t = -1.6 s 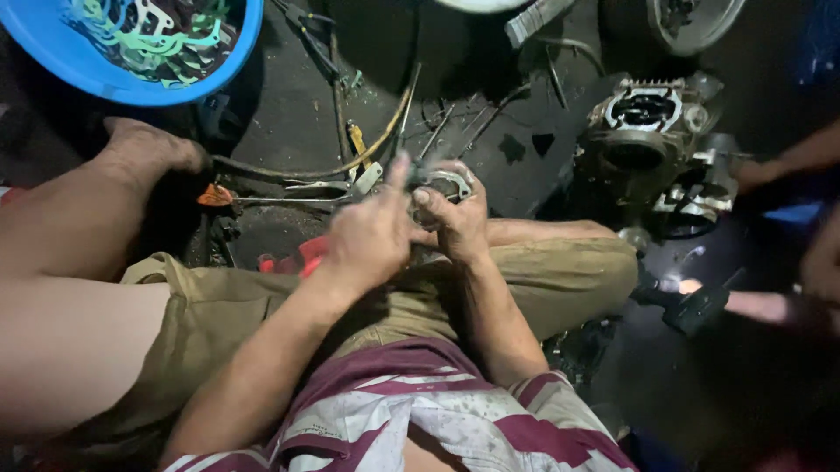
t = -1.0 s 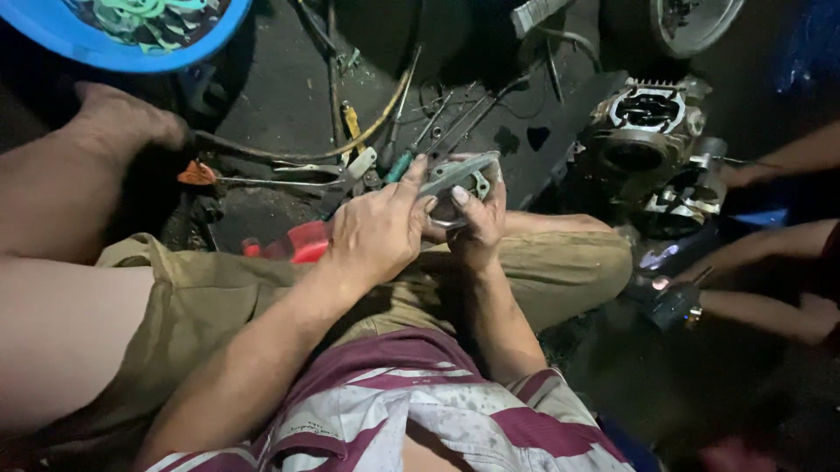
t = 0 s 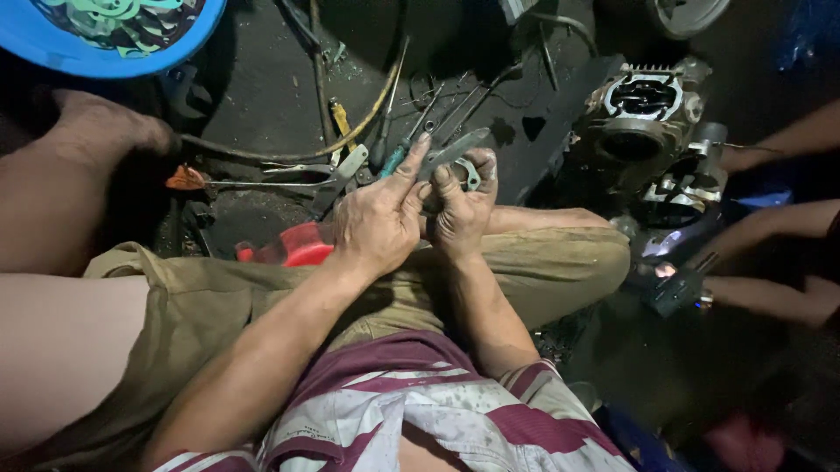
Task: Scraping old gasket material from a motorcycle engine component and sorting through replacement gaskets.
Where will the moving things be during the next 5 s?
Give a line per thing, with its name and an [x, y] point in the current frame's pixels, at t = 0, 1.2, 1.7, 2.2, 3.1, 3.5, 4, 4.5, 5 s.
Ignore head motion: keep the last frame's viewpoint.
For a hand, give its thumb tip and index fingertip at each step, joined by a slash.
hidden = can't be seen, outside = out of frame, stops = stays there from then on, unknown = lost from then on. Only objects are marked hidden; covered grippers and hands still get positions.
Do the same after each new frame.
small silver metal engine cover: [450, 180] [434, 172] [436, 180] [427, 173] [428, 180] [429, 186] [432, 175] [424, 184] [426, 172]
knife with yellow handle: [444, 157] [331, 114] [430, 161] [346, 112] [419, 157] [420, 168] [376, 119] [422, 181] [359, 127]
left hand: [425, 188]/[431, 139] [364, 158]/[353, 107] [404, 189]/[421, 144] [374, 158]/[363, 101] [387, 181]/[398, 130] [394, 192]/[414, 152] [376, 167]/[383, 120] [395, 201]/[410, 137] [376, 167]/[368, 107]
right hand: [441, 169]/[463, 164] [416, 166]/[445, 142] [420, 170]/[444, 150] [406, 168]/[435, 143] [412, 172]/[435, 147] [410, 180]/[432, 151] [412, 166]/[431, 144] [425, 180]/[422, 140] [420, 170]/[431, 135]

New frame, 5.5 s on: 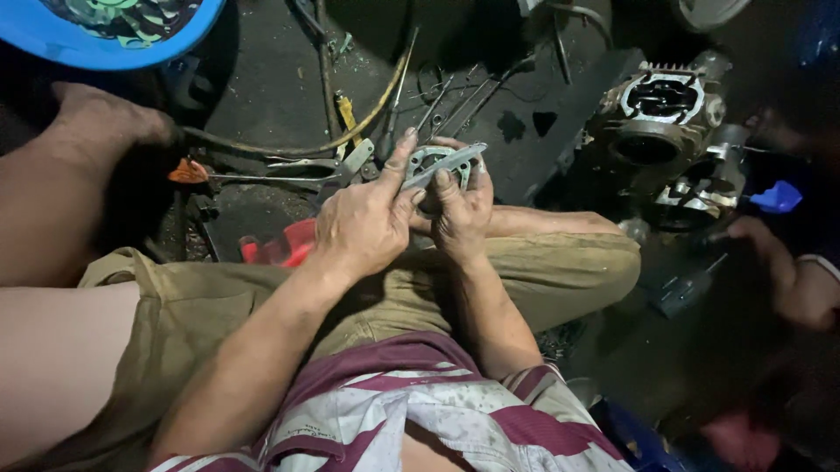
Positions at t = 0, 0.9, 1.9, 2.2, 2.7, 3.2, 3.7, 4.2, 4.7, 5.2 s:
small silver metal engine cover: [436, 174] [438, 169] [429, 164] [426, 173] [428, 174] [423, 172] stops
knife with yellow handle: [437, 167] [439, 162] [424, 161] [429, 178] [432, 166] [430, 170] [431, 144] [424, 161] [426, 155] [431, 158]
left hand: [417, 193]/[415, 135] [422, 188]/[416, 128] [392, 186]/[387, 129] [404, 194]/[395, 128] [409, 184]/[400, 126] [407, 187]/[393, 125] [407, 168]/[406, 136] [404, 179]/[398, 120] [410, 176]/[403, 135] [412, 176]/[400, 123]
right hand: [437, 171]/[446, 143] [441, 162]/[459, 151] [433, 173]/[439, 146] [429, 191]/[436, 145] [432, 168]/[444, 154] [427, 174]/[435, 143] [428, 168]/[445, 153] [436, 169]/[433, 133] [418, 158]/[427, 142] [426, 158]/[431, 133]

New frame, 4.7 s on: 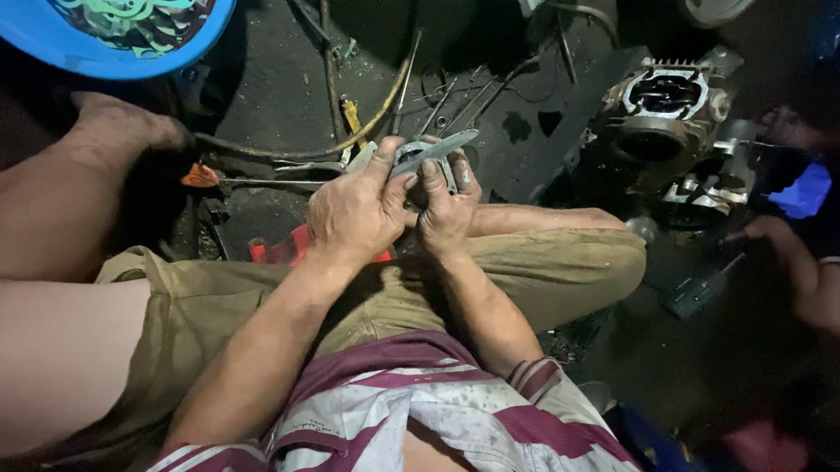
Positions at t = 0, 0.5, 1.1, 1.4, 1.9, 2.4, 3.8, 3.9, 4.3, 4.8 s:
knife with yellow handle: [425, 156] [429, 159] [390, 125] [351, 122] [406, 138] [427, 152] [432, 149] [438, 154] [412, 138] [423, 140]
left hand: [409, 177]/[402, 136] [410, 176]/[398, 125] [385, 163]/[380, 125] [357, 173]/[359, 132] [385, 185]/[388, 129] [397, 198]/[417, 150] [400, 202]/[430, 156] [399, 206]/[432, 162] [390, 200]/[408, 144] [396, 202]/[418, 153]
right hand: [418, 159]/[426, 144] [425, 159]/[430, 134] [418, 154]/[428, 140] [414, 177]/[420, 150] [407, 161]/[421, 146] [406, 170]/[421, 158] [412, 172]/[426, 157] [414, 175]/[423, 157] [417, 181]/[431, 144] [419, 162]/[420, 148]

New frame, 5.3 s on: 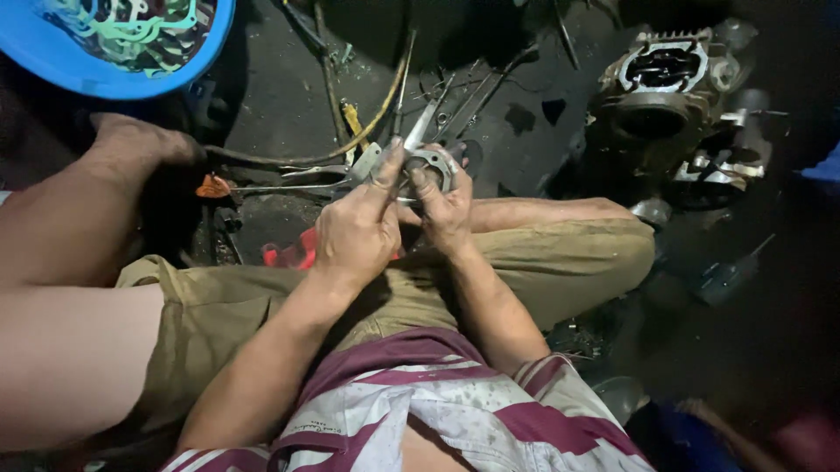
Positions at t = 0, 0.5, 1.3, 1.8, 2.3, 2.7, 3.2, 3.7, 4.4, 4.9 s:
knife with yellow handle: [413, 139] [427, 160] [390, 136] [413, 144] [404, 132] [409, 134] [412, 135] [420, 140] [426, 159] [435, 160]
left hand: [390, 201]/[409, 157] [396, 208]/[418, 166] [375, 194]/[386, 138] [389, 201]/[407, 152] [384, 191]/[397, 140] [389, 193]/[405, 145] [395, 191]/[408, 144] [397, 195]/[414, 148] [396, 209]/[420, 164] [398, 209]/[423, 167]
right hand: [411, 169]/[416, 154] [404, 165]/[408, 160] [408, 171]/[422, 137] [417, 157]/[421, 148] [411, 154]/[424, 145] [405, 159]/[419, 150] [407, 157]/[420, 154] [407, 158]/[421, 155] [411, 168]/[417, 171] [415, 177]/[421, 167]

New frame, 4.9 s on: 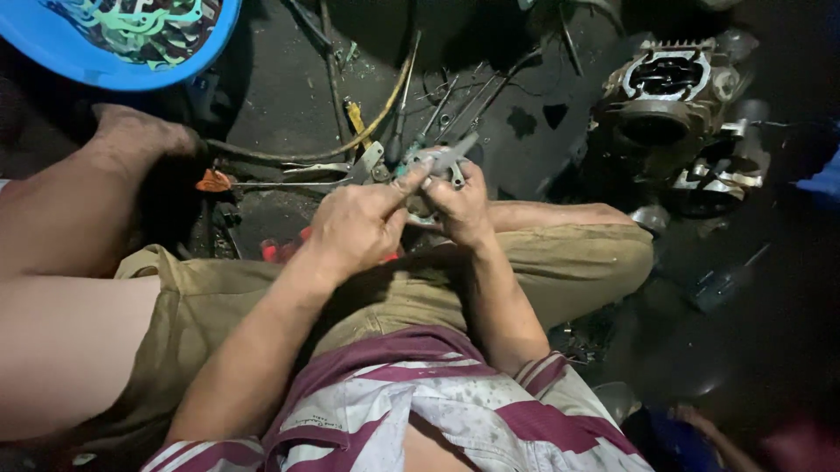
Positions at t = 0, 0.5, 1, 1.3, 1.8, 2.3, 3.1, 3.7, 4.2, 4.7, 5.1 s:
small silver metal engine cover: [429, 186] [402, 162] [418, 174] [421, 181] [425, 179] [418, 175] [413, 182] [428, 171] [406, 188] [421, 177] [414, 169]
knife with yellow handle: [440, 161] [345, 106] [401, 137] [418, 145] [418, 146] [395, 154] [408, 164] [387, 144] [408, 189] [310, 103] [410, 166]
left hand: [401, 209]/[427, 168] [384, 158]/[331, 99] [379, 187]/[397, 134] [394, 200]/[415, 149] [391, 200]/[386, 133] [381, 198]/[372, 206] [400, 206]/[380, 215] [385, 186]/[390, 191] [388, 207]/[358, 212] [323, 143]/[318, 163] [387, 187]/[365, 196]
right hand: [418, 178]/[424, 168] [415, 186]/[431, 139] [400, 165]/[404, 163] [415, 164]/[426, 164] [418, 170]/[423, 172] [417, 166]/[422, 153] [402, 172]/[412, 174] [413, 175]/[430, 153] [423, 197]/[421, 167] [435, 176]/[436, 160] [424, 171]/[427, 161]

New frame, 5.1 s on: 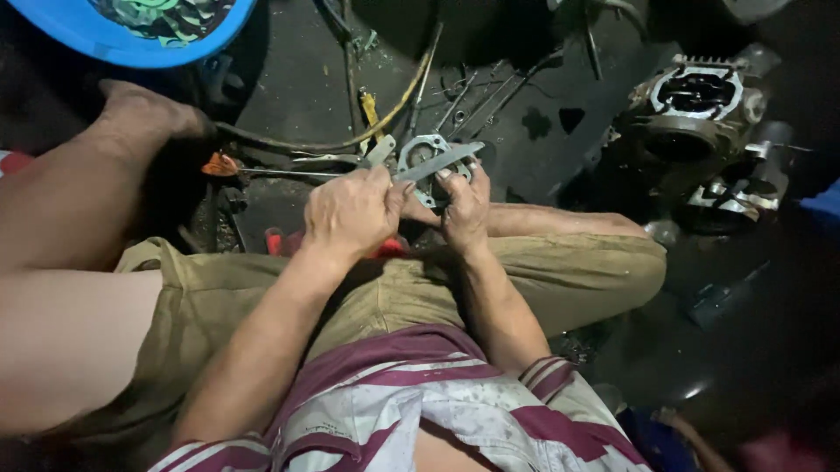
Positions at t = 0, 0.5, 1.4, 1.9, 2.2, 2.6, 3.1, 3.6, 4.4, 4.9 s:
small silver metal engine cover: [432, 169] [437, 164] [442, 166] [424, 167] [425, 167] [430, 161] [431, 152] stops
knife with yellow handle: [429, 167] [424, 161] [422, 163] [366, 135] [420, 160] [430, 154] [429, 166] [422, 149] stops
left hand: [404, 188]/[381, 194] [390, 185]/[369, 191] [372, 183]/[360, 189] [409, 159]/[402, 154] [390, 184]/[371, 189] [404, 179]/[379, 184] [405, 191]/[383, 200] [393, 169]/[375, 180] [405, 174]/[377, 182] [395, 172]/[375, 179]
right hand: [442, 173]/[445, 162] [434, 178]/[445, 157] [449, 171]/[449, 152] [425, 166]/[439, 132] [427, 174]/[432, 170] [443, 163]/[444, 158] [445, 159]/[446, 149] [440, 158]/[443, 150] [433, 163]/[436, 161] [427, 158]/[434, 146]

